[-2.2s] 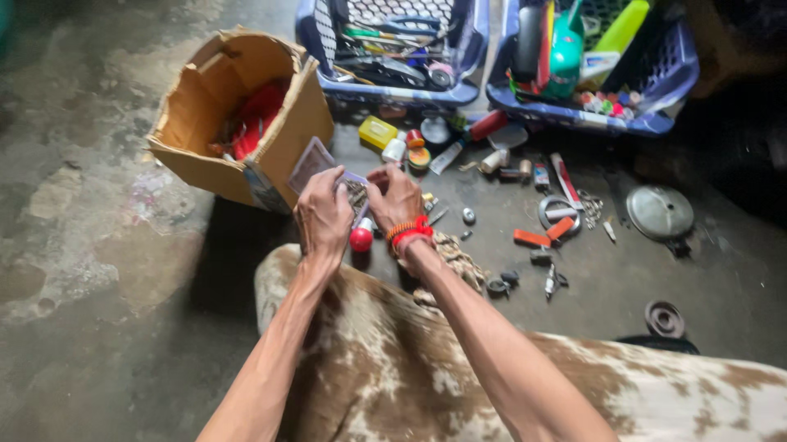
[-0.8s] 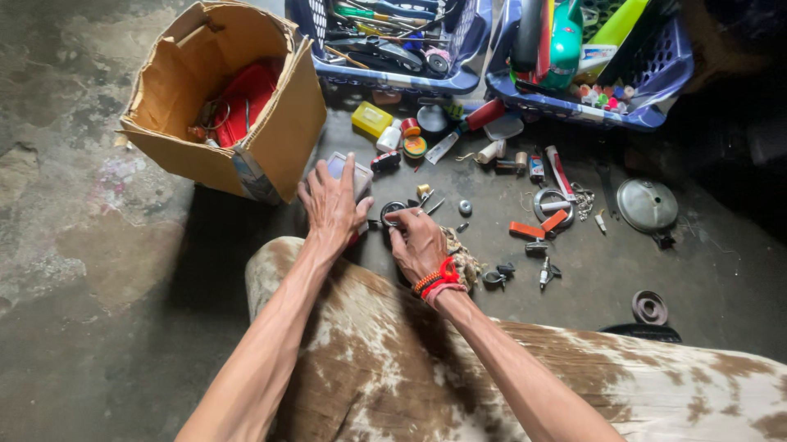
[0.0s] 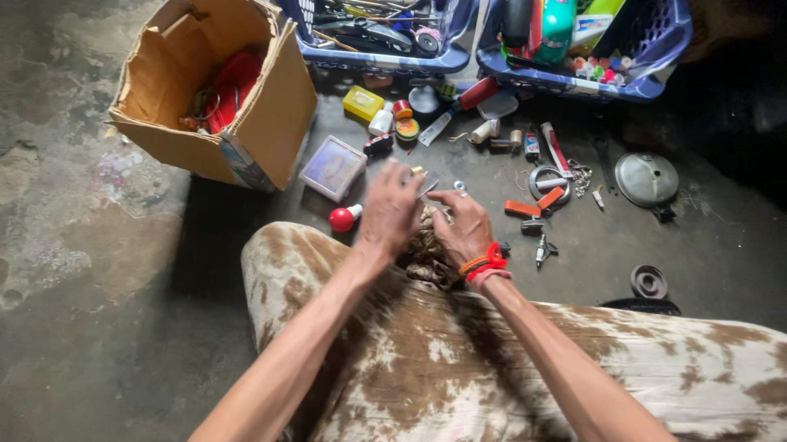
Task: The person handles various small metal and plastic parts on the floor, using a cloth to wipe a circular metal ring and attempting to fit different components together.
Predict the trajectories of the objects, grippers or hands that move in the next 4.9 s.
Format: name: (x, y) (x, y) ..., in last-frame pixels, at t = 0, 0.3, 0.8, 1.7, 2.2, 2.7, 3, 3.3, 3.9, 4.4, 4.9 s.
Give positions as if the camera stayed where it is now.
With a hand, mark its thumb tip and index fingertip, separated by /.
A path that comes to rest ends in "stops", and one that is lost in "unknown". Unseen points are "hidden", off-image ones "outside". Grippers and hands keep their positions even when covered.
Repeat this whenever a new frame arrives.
small rectangular metal block: (532, 227) (532, 227) (532, 227) (532, 227) (532, 227) (544, 226) (531, 220) (486, 191) (204, 42) hidden hidden
left hand: (420, 203)/(418, 176) (487, 251)/(490, 236) (498, 254)/(498, 242) (253, 71)/(203, 46) (509, 227)/(509, 207) (529, 236)/(528, 223) (521, 226)/(514, 220) (479, 197)/(474, 188) (212, 63)/(185, 56) (428, 168)/(418, 146) (499, 215)/(489, 199)
right hand: (437, 211)/(432, 195) (517, 237)/(514, 225) (508, 254)/(513, 242) (263, 50)/(265, 30) (534, 220)/(535, 213) (542, 242)/(549, 220) (541, 230)/(540, 212) (492, 196)/(493, 176) (244, 49)/(240, 16) (445, 173)/(445, 161) (521, 230)/(524, 214)

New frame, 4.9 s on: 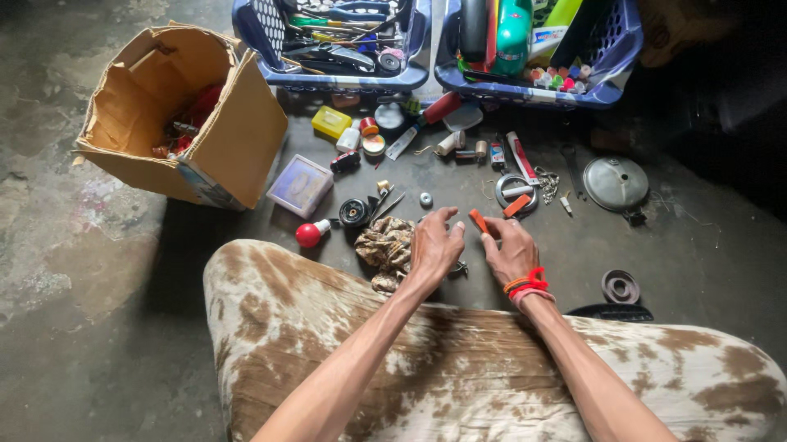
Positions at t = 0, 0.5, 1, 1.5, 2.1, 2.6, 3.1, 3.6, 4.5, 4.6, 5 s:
flat orange strip: (480, 222) (454, 214) (452, 210) (345, 155) (251, 149) (174, 145) stops
flat orange strip: (516, 205) (513, 208) (488, 204) (351, 153) (268, 141) (198, 132) stops
left hand: (460, 225)/(451, 209) (459, 222)/(458, 222) (453, 220)/(452, 216) (339, 163)/(348, 162) (154, 113)/(140, 108) (378, 209)/(376, 196) (430, 222)/(422, 217) (441, 224)/(432, 221) (295, 145)/(293, 132) (226, 115)/(221, 99) (261, 135)/(248, 109)
right hand: (484, 237)/(487, 222) (502, 211)/(506, 200) (490, 213)/(497, 206) (344, 166)/(349, 158) (201, 113)/(207, 89) (407, 238)/(405, 229) (472, 242)/(469, 235) (495, 250)/(493, 245) (299, 128)/(300, 119) (229, 93)/(233, 84) (263, 115)/(265, 103)

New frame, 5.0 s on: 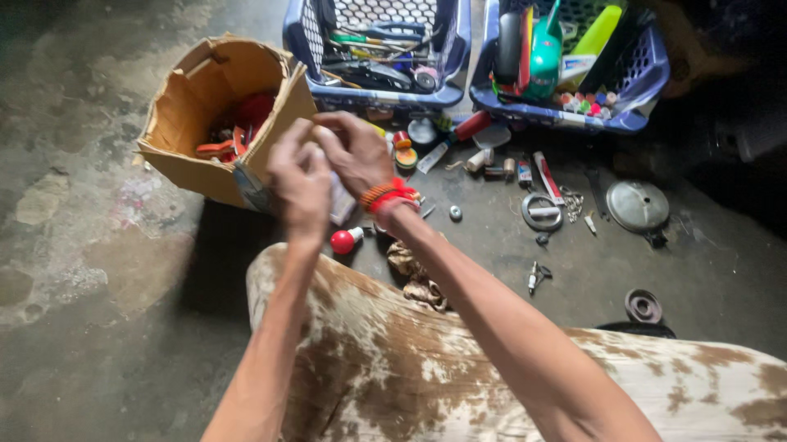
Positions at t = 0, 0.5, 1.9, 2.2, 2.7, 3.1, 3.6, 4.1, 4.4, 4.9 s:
nine-volt battery: (524, 172) (524, 172) (524, 172) (524, 172) (524, 172) (524, 172) (524, 172) (524, 186) (522, 192) (517, 202)
left hand: (313, 148)/(303, 123) (541, 247)/(541, 219) (497, 214)/(486, 198) (345, 127)/(353, 125) (364, 144)/(363, 131) (520, 226)/(513, 211) (529, 236)/(522, 222) (518, 228)/(513, 215) (534, 200)/(530, 184) (509, 209)/(504, 197)
right hand: (317, 129)/(318, 117) (542, 228)/(538, 220) (514, 208)/(513, 200) (353, 113)/(352, 110) (366, 148)/(368, 136) (516, 227)/(515, 215) (560, 233)/(559, 228) (538, 192)/(547, 174) (534, 197)/(539, 169) (524, 202)/(532, 182)

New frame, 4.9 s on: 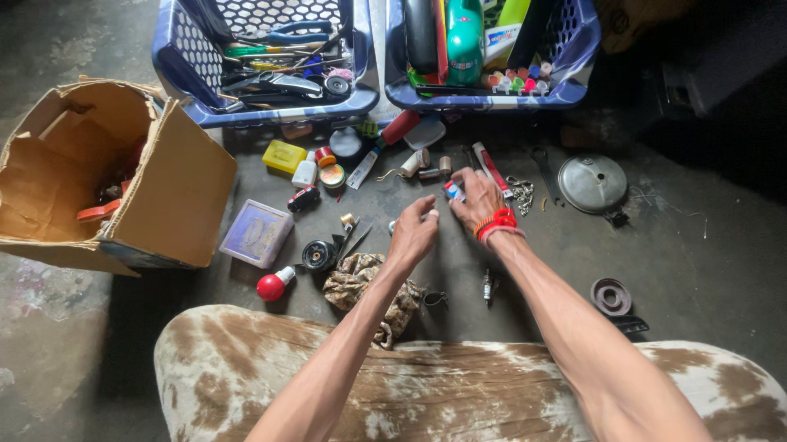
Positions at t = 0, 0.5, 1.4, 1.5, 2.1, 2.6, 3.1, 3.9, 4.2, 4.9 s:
nine-volt battery: (454, 192) (370, 210) (317, 227) (320, 223) (331, 220) (263, 176) (98, 215) stops
small copper-colored spool: (445, 163) (445, 163) (445, 163) (445, 163) (445, 163) (445, 163) (445, 163) (445, 163) (445, 163) (438, 183)
left hand: (433, 210)/(430, 195) (357, 222)/(364, 203) (277, 240)/(297, 230) (280, 239)/(296, 227) (295, 241)/(299, 217) (214, 207)/(213, 186) (162, 201)/(153, 186) (390, 200)/(386, 181) (405, 189)/(404, 171) (429, 209)/(440, 192)
right hand: (452, 196)/(457, 173) (373, 219)/(367, 199) (303, 233)/(296, 220) (305, 235)/(298, 217) (321, 235)/(313, 213) (248, 193)/(241, 182) (175, 189)/(172, 176) (400, 196)/(397, 185) (439, 186)/(440, 166) (447, 196)/(446, 177)

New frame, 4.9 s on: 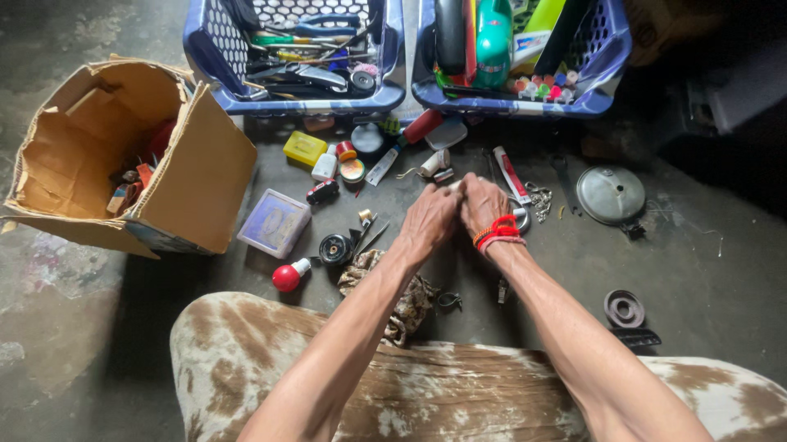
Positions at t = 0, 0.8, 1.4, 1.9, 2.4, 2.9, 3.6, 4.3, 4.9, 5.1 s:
small copper-colored spool: (456, 187) (423, 198) (145, 120) (149, 172) (149, 172) (149, 172) hidden hidden hidden hidden
dark metal cylindrical part: (443, 176) (443, 176) (443, 176) (443, 176) (448, 184) (442, 198) hidden hidden hidden hidden
left hand: (447, 213)/(459, 197) (416, 203)/(415, 186) (127, 151)/(81, 134) (369, 200)/(368, 177) (444, 208)/(449, 177) (446, 206)/(441, 189) (165, 86)/(161, 73) (570, 250)/(574, 235) (614, 298)/(617, 278) (623, 314)/(626, 285)
right hand: (466, 200)/(466, 182) (420, 201)/(425, 190) (127, 119)/(131, 89) (370, 182)/(373, 173) (454, 197)/(451, 176) (446, 206)/(447, 196) (211, 109)/(215, 78) (578, 255)/(576, 236) (624, 300)/(626, 275) (631, 289)/(628, 270)

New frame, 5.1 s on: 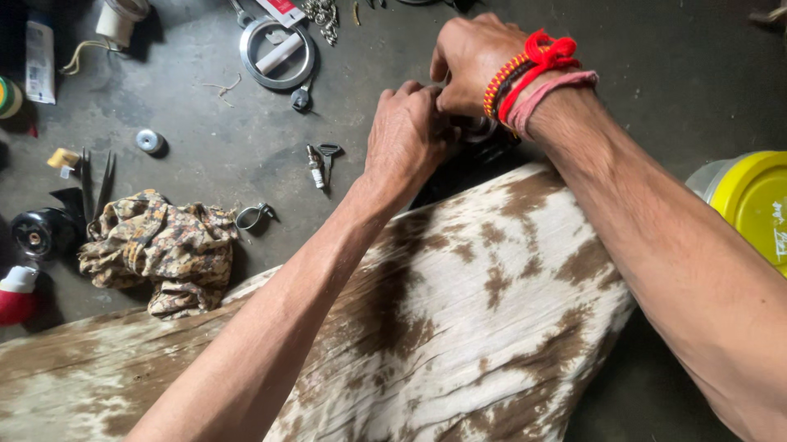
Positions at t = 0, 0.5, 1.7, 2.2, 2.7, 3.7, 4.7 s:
round brownish metal ring: (465, 113) (463, 114) (390, 99) (401, 137) (403, 133) (394, 162) (268, 158)
left hand: (452, 136)/(446, 96) (460, 135)/(444, 98) (362, 100)/(360, 95) (370, 143)/(374, 125) (375, 155)/(377, 139) (397, 186)/(362, 152) (244, 184)/(247, 160)
right hand: (449, 100)/(444, 74) (450, 104)/(447, 76) (424, 94)/(411, 76) (429, 132)/(422, 125) (437, 134)/(415, 123) (420, 158)/(405, 145) (289, 144)/(285, 134)

